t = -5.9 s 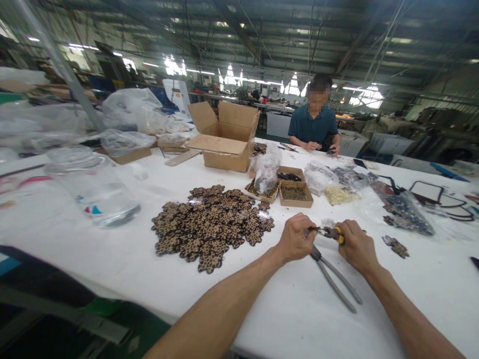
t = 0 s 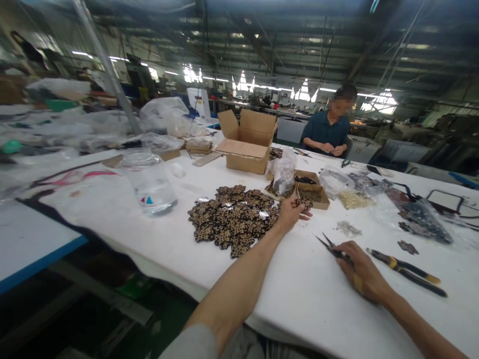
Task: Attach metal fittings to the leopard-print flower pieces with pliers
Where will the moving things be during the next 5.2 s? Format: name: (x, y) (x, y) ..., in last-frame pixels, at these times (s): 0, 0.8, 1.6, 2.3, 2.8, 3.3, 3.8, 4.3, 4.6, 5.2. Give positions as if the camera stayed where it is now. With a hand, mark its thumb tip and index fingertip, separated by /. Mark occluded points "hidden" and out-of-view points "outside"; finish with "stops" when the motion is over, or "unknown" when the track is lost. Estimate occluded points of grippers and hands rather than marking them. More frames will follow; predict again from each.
leopard-print flower piece: (304, 204) (301, 209) (305, 207) (294, 205) (300, 208) (319, 220) (321, 217) (321, 217) (322, 218) (326, 216)
left hand: (308, 203)/(305, 203) (302, 211)/(302, 209) (310, 205)/(306, 204) (296, 200)/(295, 198) (303, 206)/(302, 202) (325, 220)/(322, 216) (327, 215)/(320, 215) unknown
right hand: (343, 262)/(337, 251) (306, 226)/(306, 226) (323, 227)/(323, 227) (302, 218)/(302, 217) (306, 216)/(307, 218) (335, 218)/(334, 220) (334, 219)/(332, 223) (332, 218)/(331, 223) (331, 218)/(330, 222) (334, 217)/(335, 222)

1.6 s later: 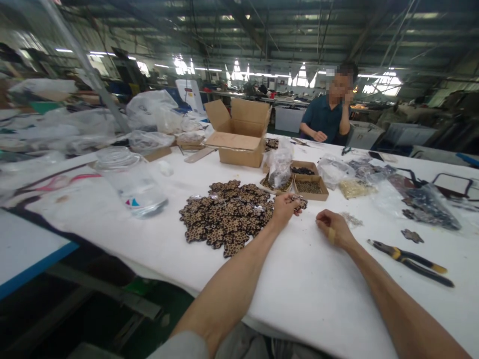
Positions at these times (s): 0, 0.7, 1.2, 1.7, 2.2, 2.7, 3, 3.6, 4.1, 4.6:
leopard-print flower piece: (298, 202) (286, 201) (292, 203) (314, 216) (316, 212) (316, 213) (316, 213) (320, 211) (320, 213) (329, 218)
left hand: (303, 200)/(299, 198) (288, 195)/(286, 193) (294, 202)/(294, 196) (319, 215)/(317, 211) (322, 210)/(315, 210) unknown
right hand: (318, 223)/(318, 222) (296, 213)/(296, 212) (299, 211)/(300, 213) (330, 213)/(329, 214) (330, 214)/(328, 218) (327, 214)/(326, 218) (326, 213)/(326, 217) (329, 212)/(330, 218) (331, 210)/(333, 218) (334, 210)/(333, 220)

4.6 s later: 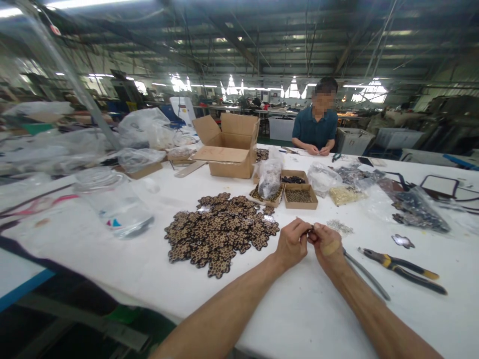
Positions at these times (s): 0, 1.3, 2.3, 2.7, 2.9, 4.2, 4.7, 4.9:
right hand: (315, 224)/(316, 234) (310, 228)/(310, 237) (316, 232)/(318, 239) (313, 233)/(314, 238) (315, 233)/(316, 239) (349, 234)/(349, 236) (349, 236)/(349, 239) (348, 239)/(348, 240)

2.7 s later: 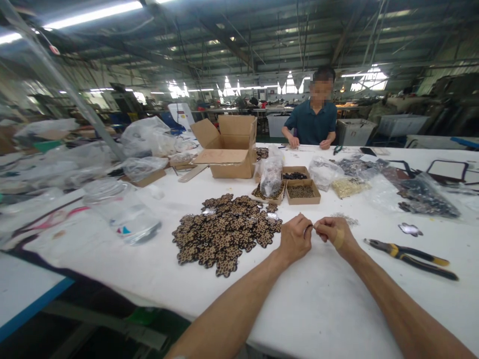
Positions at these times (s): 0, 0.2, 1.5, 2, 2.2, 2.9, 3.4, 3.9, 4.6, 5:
right hand: (314, 227)/(315, 232) (316, 226)/(318, 232) (352, 226)/(352, 228) (352, 228)/(352, 230) (352, 230)/(351, 232) (323, 228)/(326, 230) (316, 232)/(319, 233) stops

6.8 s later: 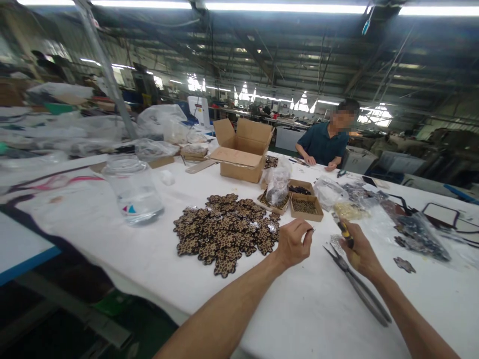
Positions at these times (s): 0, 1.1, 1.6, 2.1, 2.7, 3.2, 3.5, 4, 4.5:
yellow and black pliers: (346, 234) (330, 238) (333, 237) (335, 238) (337, 241) stops
leopard-print flower piece: (308, 232) (310, 233) (312, 233) (315, 235) (316, 238) stops
left hand: (312, 233)/(314, 233) (314, 235)/(316, 233) (316, 236)/(317, 237) (319, 238)/(321, 238) (320, 240)/(322, 240) stops
right hand: (341, 239)/(341, 222) (335, 246)/(328, 224) (336, 245)/(332, 223) (343, 247)/(333, 224) (345, 246)/(334, 229) (345, 245)/(335, 232) (344, 245)/(335, 232) (345, 245)/(335, 228) (348, 248)/(335, 228)

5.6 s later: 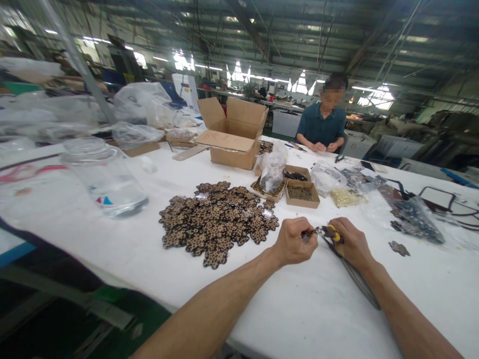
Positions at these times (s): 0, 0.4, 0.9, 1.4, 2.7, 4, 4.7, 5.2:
yellow and black pliers: (334, 234) (333, 234) (335, 234) (362, 226) (345, 232) (338, 233) (338, 234) (341, 237)
leopard-print flower piece: (308, 233) (308, 233) (309, 233) (311, 233) (324, 243) (313, 230) (313, 234) (314, 236)
left hand: (316, 236)/(313, 238) (316, 236)/(314, 238) (317, 236)/(316, 237) (319, 236)/(319, 236) (327, 246)/(327, 248) (320, 234)/(322, 233) (321, 237)/(323, 237) (323, 240)/(324, 241)
right hand: (338, 236)/(328, 227) (337, 236)/(329, 228) (341, 238)/(329, 224) (366, 236)/(358, 220) (331, 241)/(333, 239) (338, 241)/(336, 218) (342, 243)/(337, 219) (347, 244)/(337, 221)

